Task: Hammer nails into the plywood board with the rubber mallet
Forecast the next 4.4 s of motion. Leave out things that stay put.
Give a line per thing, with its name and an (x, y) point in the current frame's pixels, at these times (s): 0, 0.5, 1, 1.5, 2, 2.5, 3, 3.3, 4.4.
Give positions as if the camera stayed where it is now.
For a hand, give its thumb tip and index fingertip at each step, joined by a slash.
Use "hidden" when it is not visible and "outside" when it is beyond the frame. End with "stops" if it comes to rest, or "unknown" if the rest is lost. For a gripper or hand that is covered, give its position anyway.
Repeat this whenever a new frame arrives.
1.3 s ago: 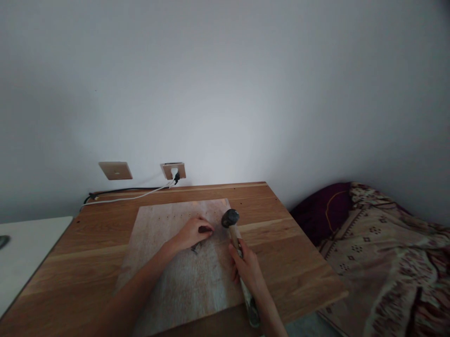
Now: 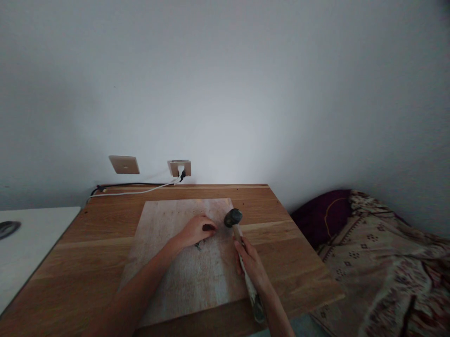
rubber mallet with wooden handle: (243, 255) (238, 257) (242, 255) (238, 257) (240, 254) (239, 255) (237, 236) (234, 233) (230, 238)
small metal nail: (216, 229) hidden hidden hidden (222, 207) (218, 209) (218, 206) (218, 205) hidden
left hand: (215, 233)/(218, 231) (215, 235)/(217, 217) (215, 230)/(217, 217) (216, 231)/(217, 218) (220, 211)/(222, 208) (216, 211)/(220, 211) (215, 212)/(220, 206) stops
right hand: (233, 242)/(235, 245) (229, 248)/(230, 255) (235, 242)/(235, 250) (229, 246)/(228, 250) (235, 240)/(233, 246) (233, 241)/(230, 243) (231, 225)/(230, 230) (230, 224)/(228, 223) (226, 228)/(224, 228)

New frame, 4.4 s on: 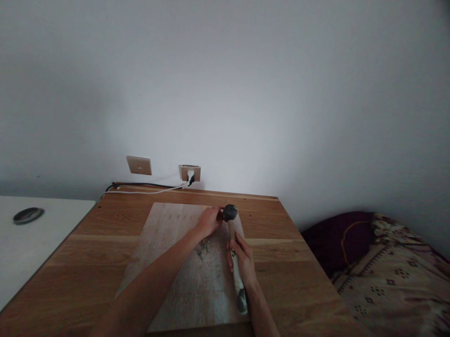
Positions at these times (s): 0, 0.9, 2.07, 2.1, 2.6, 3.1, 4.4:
left hand: (219, 220)/(226, 212) (220, 221)/(225, 213) (219, 221)/(226, 211) (218, 221)/(226, 211) (218, 220)/(226, 212) (215, 234)/(222, 220) (214, 217)/(218, 217)

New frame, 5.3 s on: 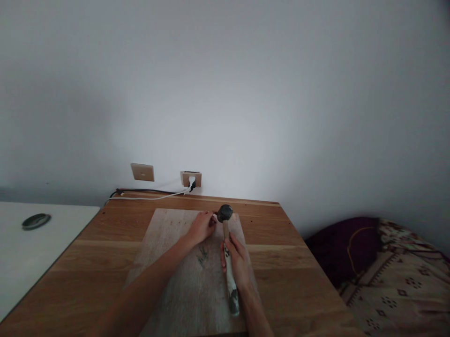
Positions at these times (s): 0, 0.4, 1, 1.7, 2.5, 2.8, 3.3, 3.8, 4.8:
rubber mallet with wooden handle: (228, 250) (227, 256) (227, 256) (228, 255) (228, 255) (227, 255) (220, 257) stops
right hand: (225, 238)/(223, 242) (224, 243)/(222, 245) (223, 244)/(220, 240) (225, 243)/(223, 246) (225, 243)/(222, 242) (224, 244)/(221, 243) (216, 245)/(211, 243) (216, 245)/(212, 244) (218, 245)/(215, 247)

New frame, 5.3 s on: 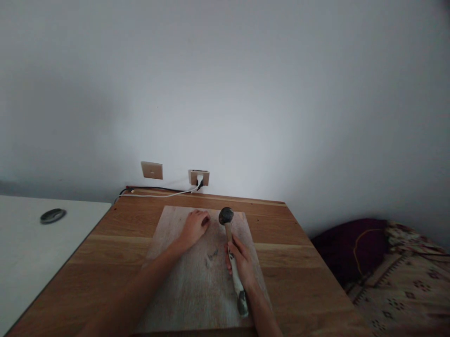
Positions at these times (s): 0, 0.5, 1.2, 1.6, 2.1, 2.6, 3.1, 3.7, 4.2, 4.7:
rubber mallet with wooden handle: (231, 253) (220, 249) (221, 251) (231, 246) (230, 246) (229, 245) (230, 248) (234, 249) (235, 254) (236, 256)
plywood board: (201, 259) (201, 259) (201, 259) (201, 259) (201, 259) (203, 254) (202, 258) (203, 258) (199, 270) (200, 270)
left hand: (206, 222)/(209, 222) (205, 223)/(209, 213) (204, 222)/(209, 213) (205, 229)/(211, 222) (219, 257)/(217, 251) (218, 255)/(216, 252) (217, 253)/(215, 251) (218, 249)/(216, 244) (214, 256)/(215, 251) (213, 254)/(214, 253)
right hand: (227, 242)/(224, 243) (215, 237)/(213, 238) (215, 240)/(213, 240) (227, 235)/(224, 239) (227, 235)/(224, 238) (228, 237)/(223, 245) (228, 237)/(225, 243) (229, 236)/(229, 242) (232, 246)/(232, 248) (233, 250)/(231, 248)

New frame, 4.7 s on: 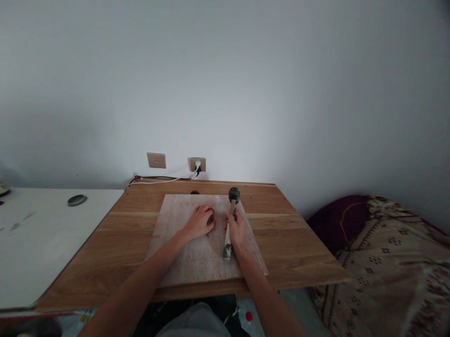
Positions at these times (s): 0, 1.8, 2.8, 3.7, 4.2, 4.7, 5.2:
rubber mallet with wooden handle: (231, 219) hidden (232, 214) (233, 213) (229, 214) (216, 209) (211, 214)
left hand: (212, 222)/(213, 221) (196, 195)/(199, 193) (198, 199)/(201, 199) (199, 199)/(201, 198) (200, 200)/(202, 199) (201, 199)/(202, 193) (199, 200)/(201, 193)

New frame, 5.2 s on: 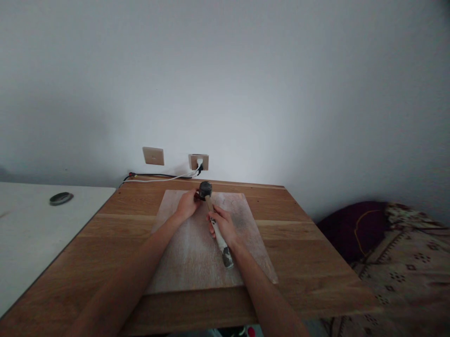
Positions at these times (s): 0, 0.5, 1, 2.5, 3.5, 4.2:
rubber mallet with wooden handle: (214, 221) (214, 221) (216, 219) (236, 213) (230, 215) (228, 216)
left hand: (199, 202)/(202, 194) (199, 202)/(202, 194) (200, 203)/(202, 193) (222, 220)/(225, 223) (195, 201)/(196, 200) (195, 201)/(198, 196)
right hand: (208, 213)/(208, 215) (208, 213)/(208, 215) (212, 211)/(212, 213) (233, 203)/(232, 207) (227, 206)/(226, 209) (224, 207)/(223, 210)

